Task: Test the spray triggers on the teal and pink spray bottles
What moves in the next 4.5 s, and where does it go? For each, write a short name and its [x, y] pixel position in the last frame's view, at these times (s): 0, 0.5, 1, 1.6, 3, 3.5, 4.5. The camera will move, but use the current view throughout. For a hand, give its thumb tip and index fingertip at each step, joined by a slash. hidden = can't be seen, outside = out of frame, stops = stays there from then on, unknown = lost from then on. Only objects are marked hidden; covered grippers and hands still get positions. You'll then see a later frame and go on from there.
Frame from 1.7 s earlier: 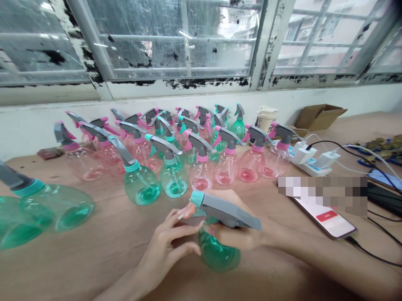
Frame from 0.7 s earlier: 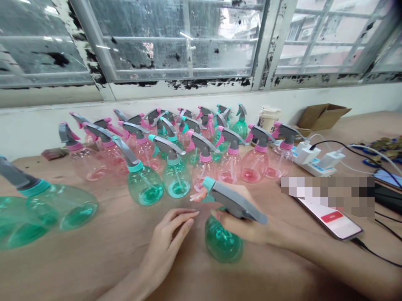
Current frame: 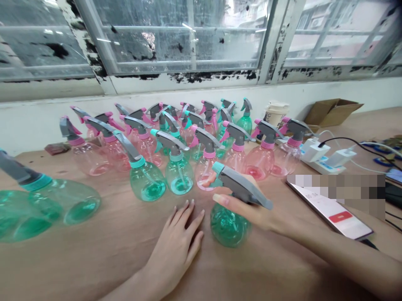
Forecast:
right hand: [213, 199]/[209, 189] [215, 198]/[223, 203] [215, 202]/[208, 195] [213, 202]/[213, 195] [210, 202]/[207, 195] [212, 203]/[211, 200] unknown

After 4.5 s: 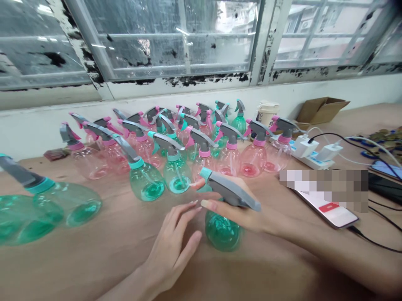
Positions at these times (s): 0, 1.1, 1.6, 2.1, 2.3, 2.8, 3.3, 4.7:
teal spray bottle with grey trigger head: hidden [92, 220] [103, 192] [104, 185] stops
teal spray bottle with grey trigger head: [144, 174] [144, 174] [144, 174] [144, 174] [144, 174] [145, 173] [153, 198] [273, 239]
left hand: [195, 231]/[202, 209] [91, 227]/[76, 214] [107, 197]/[84, 182] [100, 207]/[78, 185] [121, 208]/[113, 189] [149, 173]/[129, 171] [157, 202]/[142, 197] [286, 289]/[257, 223]

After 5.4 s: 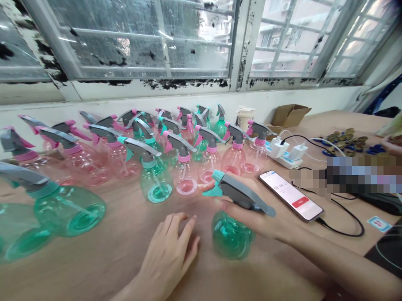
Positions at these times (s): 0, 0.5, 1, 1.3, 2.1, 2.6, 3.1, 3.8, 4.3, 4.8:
teal spray bottle with grey trigger head: [233, 222] [210, 211] [203, 207] [202, 206] [206, 208] stops
left hand: [192, 234]/[196, 220] [190, 235]/[191, 211] [180, 234]/[189, 207] [181, 234]/[190, 209] [186, 235]/[190, 212] [185, 235]/[191, 214] [185, 235]/[191, 211] [185, 235]/[191, 213] stops
right hand: [220, 202]/[208, 194] [191, 200]/[189, 191] [183, 197]/[177, 186] [179, 200]/[177, 188] [185, 196]/[190, 196] [184, 197]/[178, 186] [185, 197]/[183, 190] [185, 200]/[179, 189] [185, 197]/[200, 201] [187, 197]/[184, 191]

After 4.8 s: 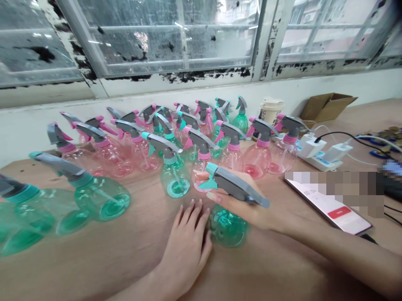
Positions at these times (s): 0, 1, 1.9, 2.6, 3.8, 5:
teal spray bottle with grey trigger head: [229, 212] [228, 211] [231, 218] [155, 227] [140, 185] [138, 179]
teal spray bottle with grey trigger head: [174, 171] [174, 171] [174, 171] [174, 171] [174, 171] [172, 183]
left hand: [205, 232]/[210, 213] [204, 232]/[211, 212] [215, 245]/[214, 209] [160, 254]/[147, 215] [142, 242]/[147, 233] [142, 244]/[150, 237]
right hand: [211, 198]/[207, 190] [208, 197]/[201, 186] [224, 219]/[210, 190] [128, 262]/[142, 213] [130, 192]/[143, 168] [158, 206]/[161, 177]

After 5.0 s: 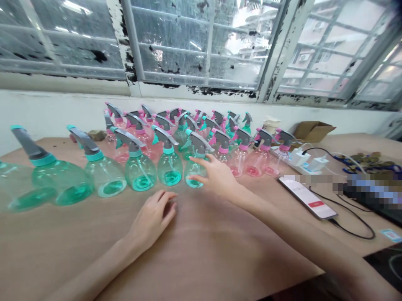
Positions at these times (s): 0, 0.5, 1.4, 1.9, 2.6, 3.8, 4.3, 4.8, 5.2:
teal spray bottle with grey trigger head: [197, 165] [224, 197] [268, 197] [267, 195] [250, 184] hidden [256, 186] [255, 186] [238, 178]
left hand: [174, 204]/[178, 202] [210, 216]/[202, 187] [219, 173]/[206, 160] [216, 174]/[208, 160] [223, 204]/[232, 201] [221, 204]/[236, 191] [222, 206]/[236, 189] [223, 208]/[233, 183] [225, 215]/[225, 179]
right hand: [189, 177]/[191, 158] [221, 222]/[214, 190] [277, 204]/[279, 167] [260, 176]/[259, 162] [248, 170]/[244, 172] unknown

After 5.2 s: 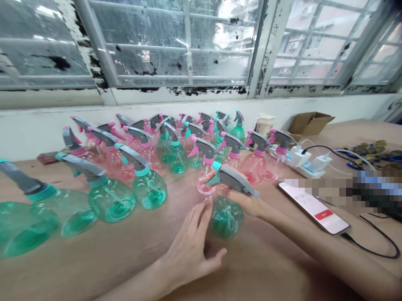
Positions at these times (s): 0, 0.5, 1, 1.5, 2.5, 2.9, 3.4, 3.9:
left hand: [218, 247]/[213, 203] [215, 237]/[209, 199] [217, 240]/[212, 201] [219, 243]/[219, 207] [217, 234]/[220, 211] [216, 232]/[223, 212] [213, 231]/[221, 211] [212, 228]/[211, 207]
right hand: [221, 193]/[206, 178] [216, 192]/[200, 181] [213, 185]/[206, 181] [218, 189]/[205, 174] stops

